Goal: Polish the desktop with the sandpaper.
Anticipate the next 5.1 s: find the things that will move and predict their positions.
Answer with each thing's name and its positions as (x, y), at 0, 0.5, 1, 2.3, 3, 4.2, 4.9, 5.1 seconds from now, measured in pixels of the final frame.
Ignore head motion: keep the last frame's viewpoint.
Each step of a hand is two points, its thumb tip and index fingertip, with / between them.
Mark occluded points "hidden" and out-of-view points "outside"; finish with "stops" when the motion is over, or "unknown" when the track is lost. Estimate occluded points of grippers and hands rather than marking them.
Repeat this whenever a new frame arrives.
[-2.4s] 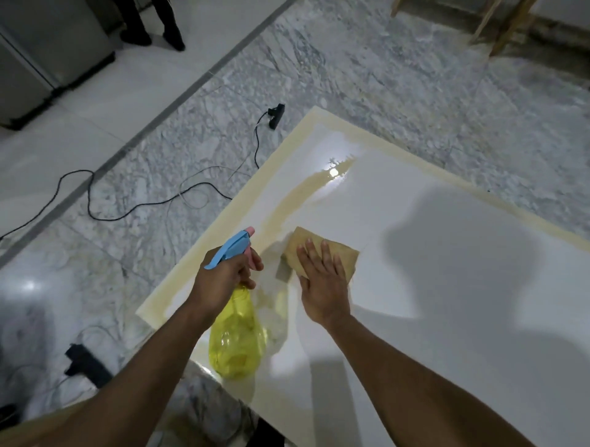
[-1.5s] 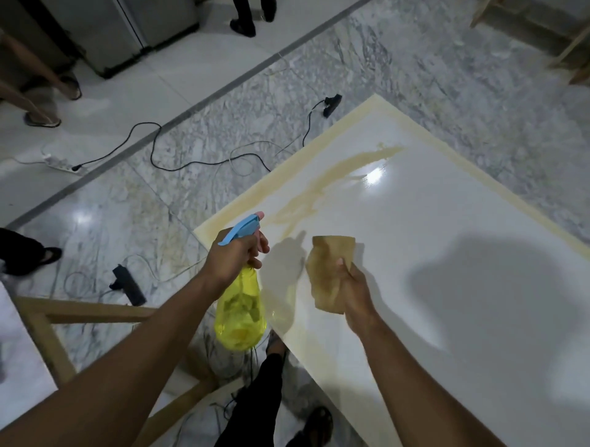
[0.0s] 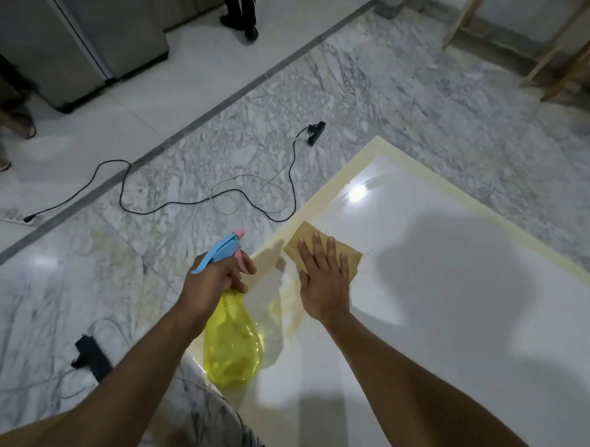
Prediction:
yellow spray bottle: (230, 323) (200, 421) outside outside outside outside outside outside
brown sandpaper sheet: (322, 252) (273, 327) (319, 415) outside outside outside outside outside
left hand: (234, 274)/(249, 272) (200, 355)/(215, 351) outside outside outside outside outside outside
right hand: (304, 268)/(304, 242) (261, 357)/(247, 322) (319, 411)/(312, 401) outside outside outside outside outside

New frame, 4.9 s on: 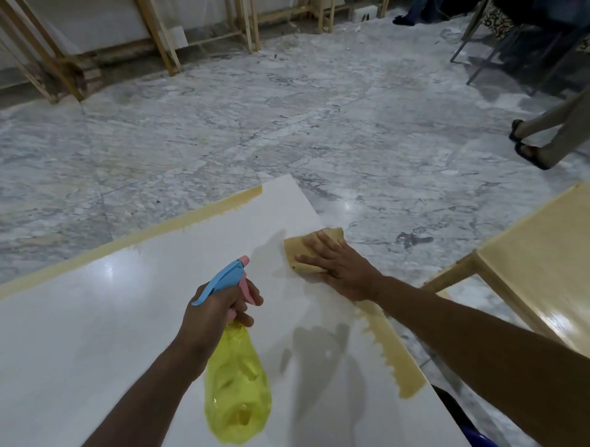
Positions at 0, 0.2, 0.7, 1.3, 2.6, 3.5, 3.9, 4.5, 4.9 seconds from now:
yellow spray bottle: (236, 362) (249, 394) outside outside outside (91, 341) (62, 343) outside outside
brown sandpaper sheet: (313, 251) (331, 281) (409, 409) outside (180, 403) (290, 160) (279, 188) (164, 232) (56, 274)
left hand: (236, 302)/(253, 293) (254, 327)/(275, 293) outside/(330, 430) outside outside (112, 284)/(130, 268) (73, 299)/(98, 289) outside outside
right hand: (319, 270)/(301, 256) (338, 305)/(317, 286) outside/(385, 414) outside (204, 393)/(185, 378) (285, 166)/(291, 169) (258, 189)/(266, 174) (135, 234)/(148, 220) (20, 279)/(42, 260)

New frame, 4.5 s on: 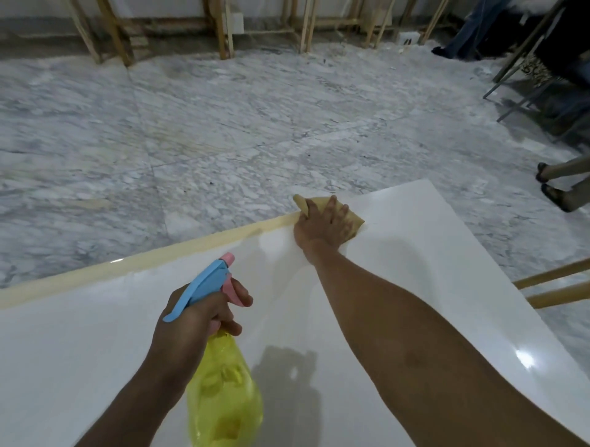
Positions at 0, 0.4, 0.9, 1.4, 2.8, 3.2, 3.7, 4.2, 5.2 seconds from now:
yellow spray bottle: (222, 369) outside outside hidden hidden hidden hidden hidden hidden
brown sandpaper sheet: (329, 216) (234, 241) (24, 294) outside hidden hidden outside outside outside
left hand: (225, 313)/(248, 301) outside outside unknown
right hand: (304, 214)/(308, 201) (202, 241)/(212, 225) outside outside unknown

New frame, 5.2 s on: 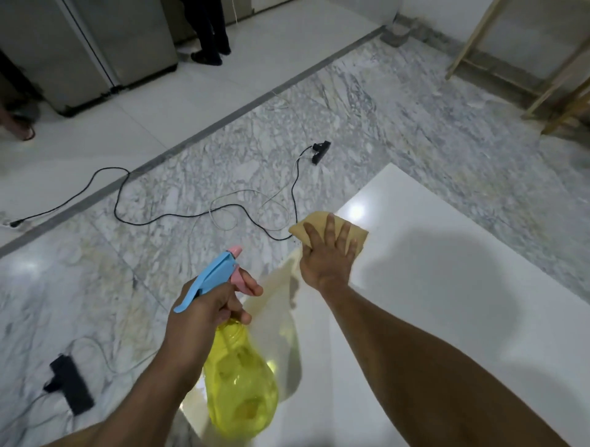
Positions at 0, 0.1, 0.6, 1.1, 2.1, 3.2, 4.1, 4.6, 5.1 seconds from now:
yellow spray bottle: (237, 358) (225, 398) outside outside outside outside outside hidden hidden
brown sandpaper sheet: (329, 235) (315, 248) (219, 338) outside outside (201, 416) outside outside outside
left hand: (235, 303)/(260, 281) (222, 340)/(246, 306) outside outside outside outside outside unknown
right hand: (306, 244)/(308, 223) (292, 258)/(293, 235) (191, 364)/(191, 329) outside outside outside/(182, 431) outside outside outside

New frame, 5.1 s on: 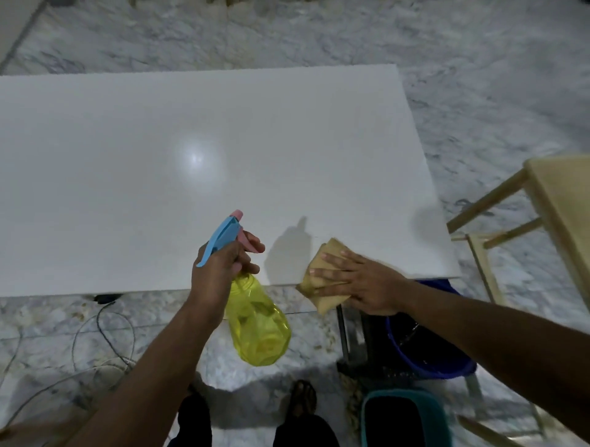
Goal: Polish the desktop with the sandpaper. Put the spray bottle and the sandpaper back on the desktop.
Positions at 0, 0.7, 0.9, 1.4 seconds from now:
yellow spray bottle: (253, 302) (361, 293) (380, 283) (416, 232)
brown sandpaper sheet: (328, 276) (491, 284) (510, 309) (423, 234)
left hand: (239, 260)/(253, 257) (364, 249)/(382, 244) (386, 240)/(394, 220) (422, 196)/(439, 178)
right hand: (340, 296)/(318, 285) (497, 307)/(483, 286) (528, 298)/(512, 298) (436, 233)/(430, 224)

